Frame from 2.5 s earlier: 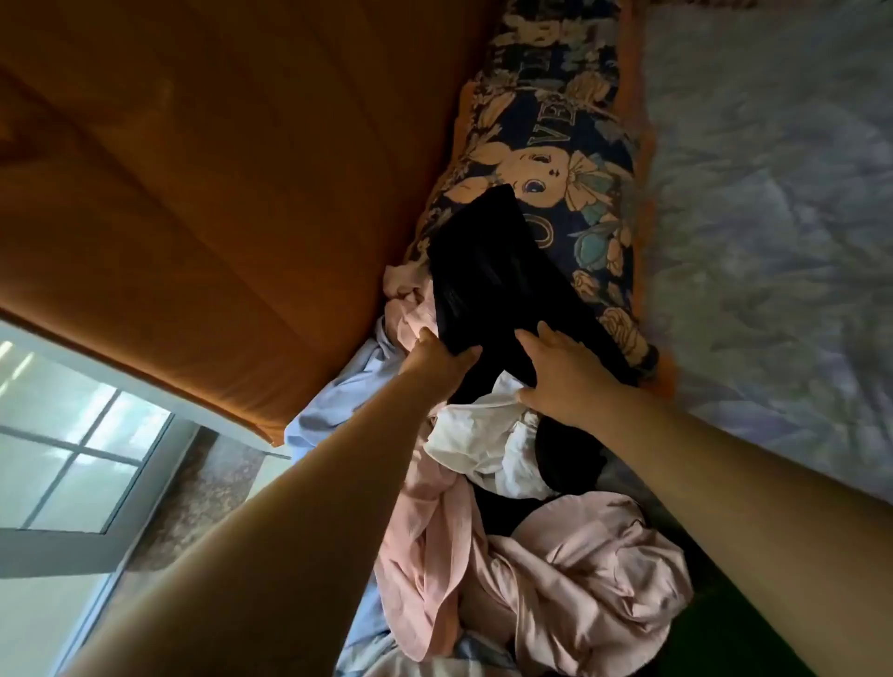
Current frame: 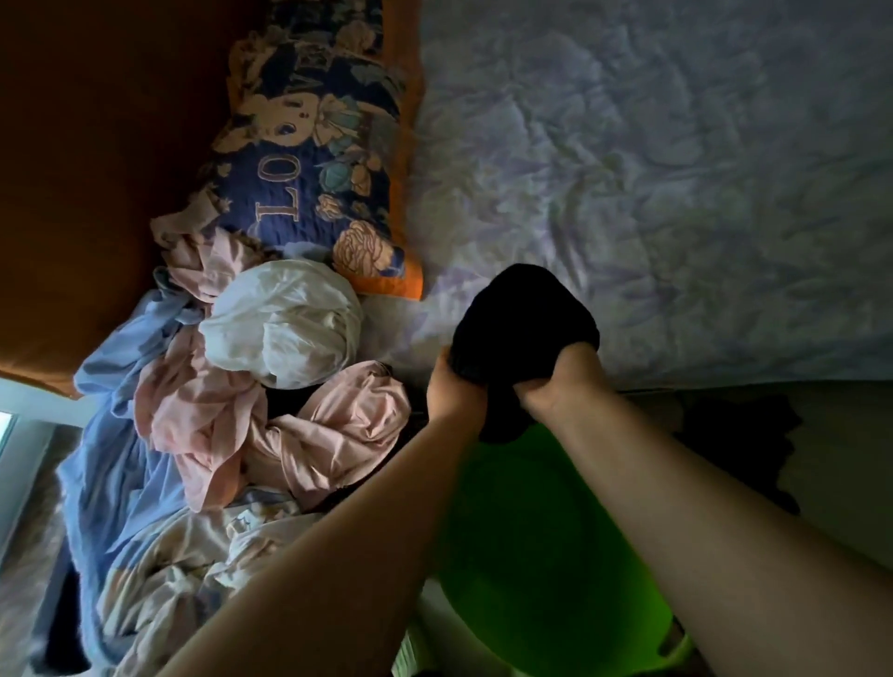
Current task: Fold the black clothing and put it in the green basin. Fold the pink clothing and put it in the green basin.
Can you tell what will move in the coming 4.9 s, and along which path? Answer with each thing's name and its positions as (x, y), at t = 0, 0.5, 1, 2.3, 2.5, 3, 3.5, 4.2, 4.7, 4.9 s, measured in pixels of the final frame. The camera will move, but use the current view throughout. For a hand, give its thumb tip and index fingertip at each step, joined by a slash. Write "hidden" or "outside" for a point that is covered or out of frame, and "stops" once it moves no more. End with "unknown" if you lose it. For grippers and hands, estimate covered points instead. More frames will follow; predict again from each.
black garment: (522, 328) (538, 455) (498, 509) stops
cream printed garment: (195, 572) (195, 572) (195, 572) (241, 561) (253, 497) (297, 442) (302, 472) (325, 417) (377, 324) (432, 297)
left hand: (479, 378)/(462, 348) (503, 496)/(493, 451) (486, 525)/(476, 457) (206, 532)/(218, 498) (252, 545)/(229, 472) (294, 464)/(267, 456) (243, 414)/(257, 412) (290, 420)/(284, 405) (332, 276)/(366, 276) (382, 250)/(433, 254)

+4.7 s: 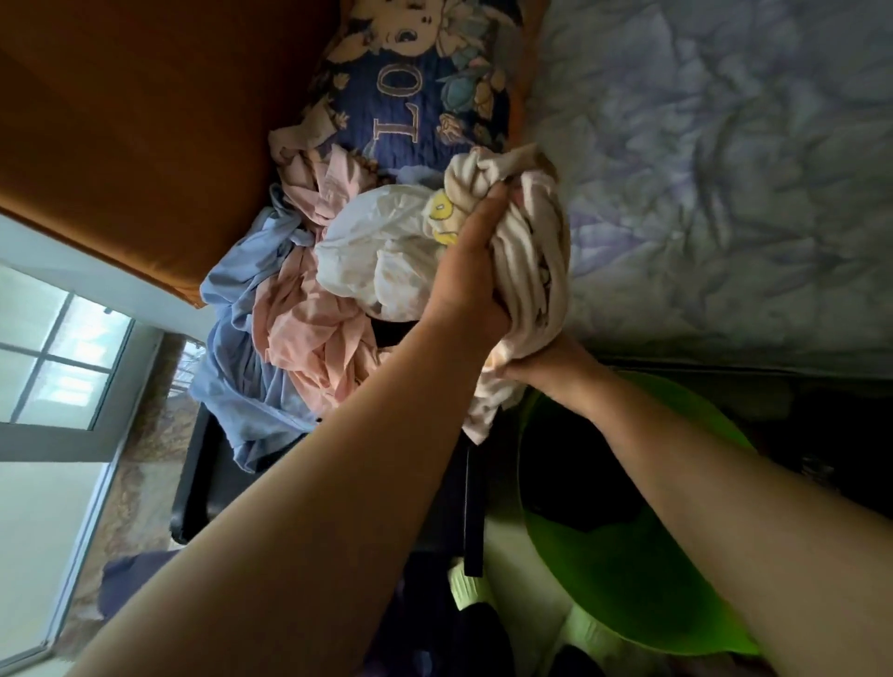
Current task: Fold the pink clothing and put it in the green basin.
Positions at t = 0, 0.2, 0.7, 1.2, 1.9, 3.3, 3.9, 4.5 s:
cream printed garment: (519, 258) (584, 233) (680, 349) (652, 428) (579, 466) stops
light pink garment: (318, 332) (318, 332) (318, 332) (318, 332) (318, 332) (385, 362) (385, 348) (420, 353)
left hand: (503, 194)/(536, 198) (577, 164)/(635, 174) (608, 371)/(621, 374) (652, 407)/(614, 404) (533, 416)/(533, 403) (362, 358)/(353, 344) (351, 360)/(345, 374) (394, 327)/(403, 324)
right hand: (481, 375)/(485, 338) (540, 345)/(539, 330) unknown

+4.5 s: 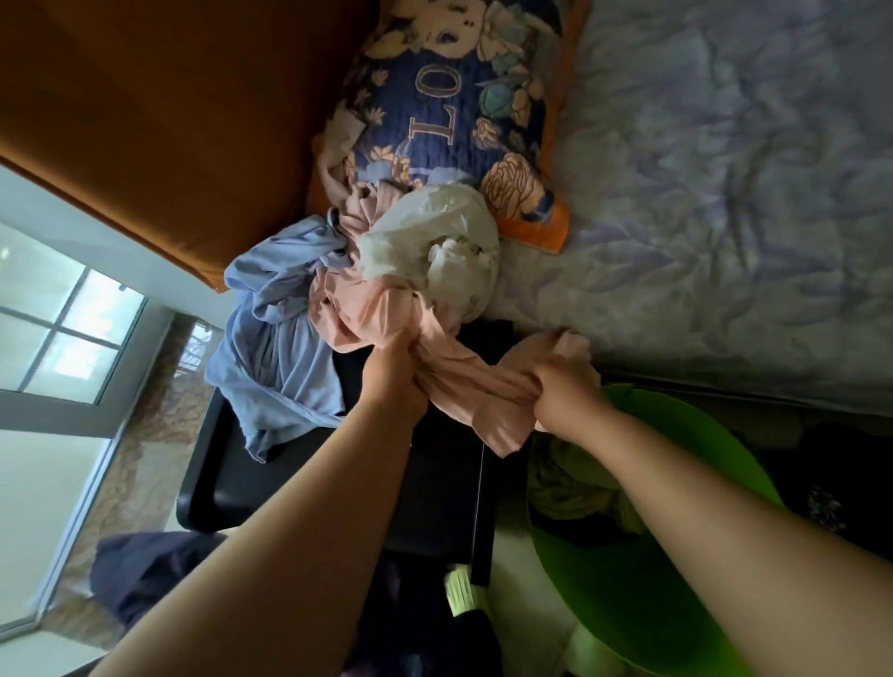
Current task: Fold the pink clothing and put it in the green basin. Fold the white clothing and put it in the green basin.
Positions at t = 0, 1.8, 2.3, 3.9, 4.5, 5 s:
light pink garment: (440, 356) (469, 295) (702, 350) (717, 503) stops
white garment: (434, 251) (434, 251) (434, 251) (434, 251) (434, 251) (504, 300)
left hand: (421, 328)/(429, 326) (478, 276)/(494, 286) (684, 314)/(717, 323) (578, 379)/(568, 381) (484, 336)/(485, 342) (452, 277)/(501, 310)
right hand: (536, 392)/(524, 378) (511, 403)/(529, 306) (701, 392)/(691, 374) (600, 371)/(591, 357) (549, 306)/(548, 314) (497, 350)/(487, 345)

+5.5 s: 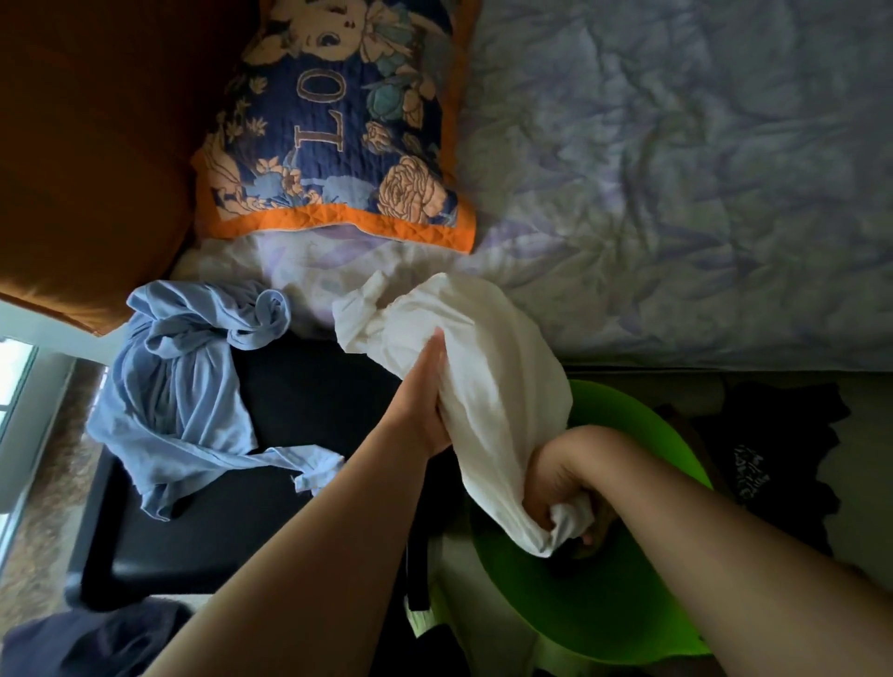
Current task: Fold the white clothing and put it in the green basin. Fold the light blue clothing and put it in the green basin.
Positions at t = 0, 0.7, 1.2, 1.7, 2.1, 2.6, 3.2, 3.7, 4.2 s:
white garment: (481, 384) (600, 368) (606, 473) (610, 563) (607, 489) (557, 495) stops
light blue top: (179, 391) (179, 391) (179, 391) (179, 391) (179, 391) (179, 391) (179, 391) (181, 377) (207, 391)
left hand: (451, 323)/(488, 338) (610, 358)/(608, 350) unknown
right hand: (543, 521)/(548, 519) (651, 442)/(648, 457) unknown

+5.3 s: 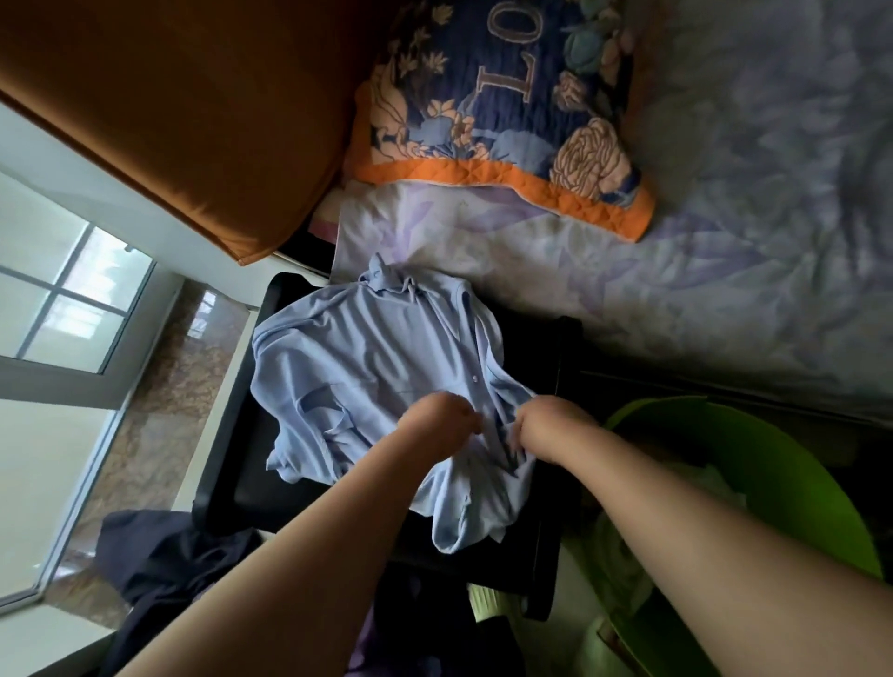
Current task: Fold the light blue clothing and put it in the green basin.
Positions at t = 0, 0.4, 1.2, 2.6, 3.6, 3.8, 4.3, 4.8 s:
light blue top: (391, 384) (386, 374) (470, 392) (847, 136) (732, 148) (756, 196) (805, 107) (880, 296)
left hand: (477, 409)/(477, 413) (467, 361)/(502, 329) (427, 318)/(434, 293) unknown
right hand: (519, 437)/(516, 424) (510, 406)/(515, 396) (601, 319)/(591, 299) unknown

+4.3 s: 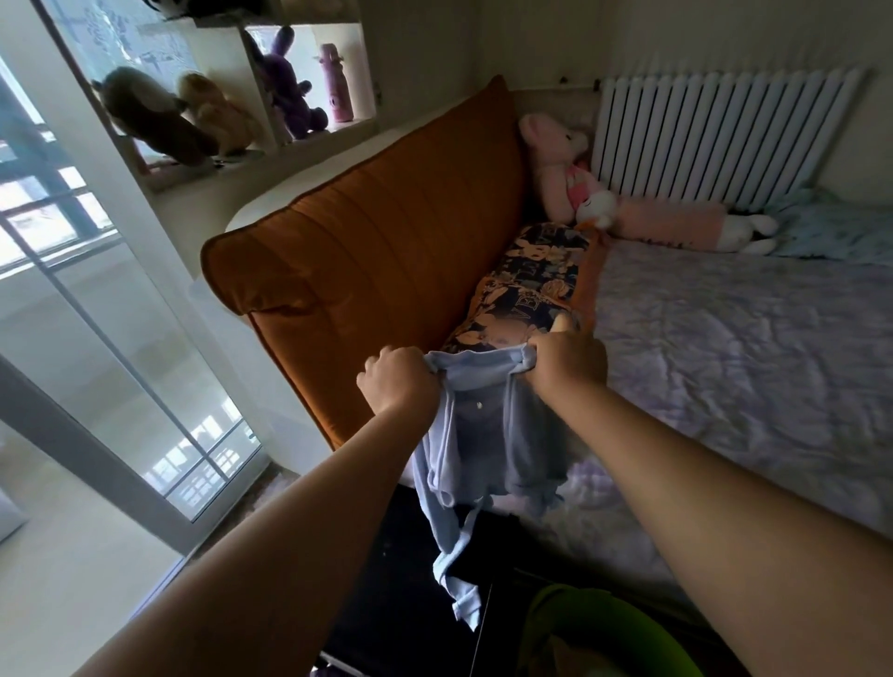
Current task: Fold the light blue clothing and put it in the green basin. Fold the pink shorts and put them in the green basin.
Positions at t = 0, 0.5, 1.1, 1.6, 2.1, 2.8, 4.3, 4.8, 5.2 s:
light blue top: (481, 440) (479, 468) (509, 411) (538, 564) (626, 595) outside outside stops
left hand: (424, 358)/(422, 361) (477, 333)/(483, 353) (498, 324)/(497, 328) (523, 417)/(526, 439) (637, 576)/(632, 531) (587, 658)/(596, 649) outside outside unknown
right hand: (527, 351)/(535, 341) (497, 327)/(506, 336) (526, 386)/(524, 403) (540, 474)/(525, 479) (639, 546)/(630, 543) outside/(627, 664) outside outside unknown

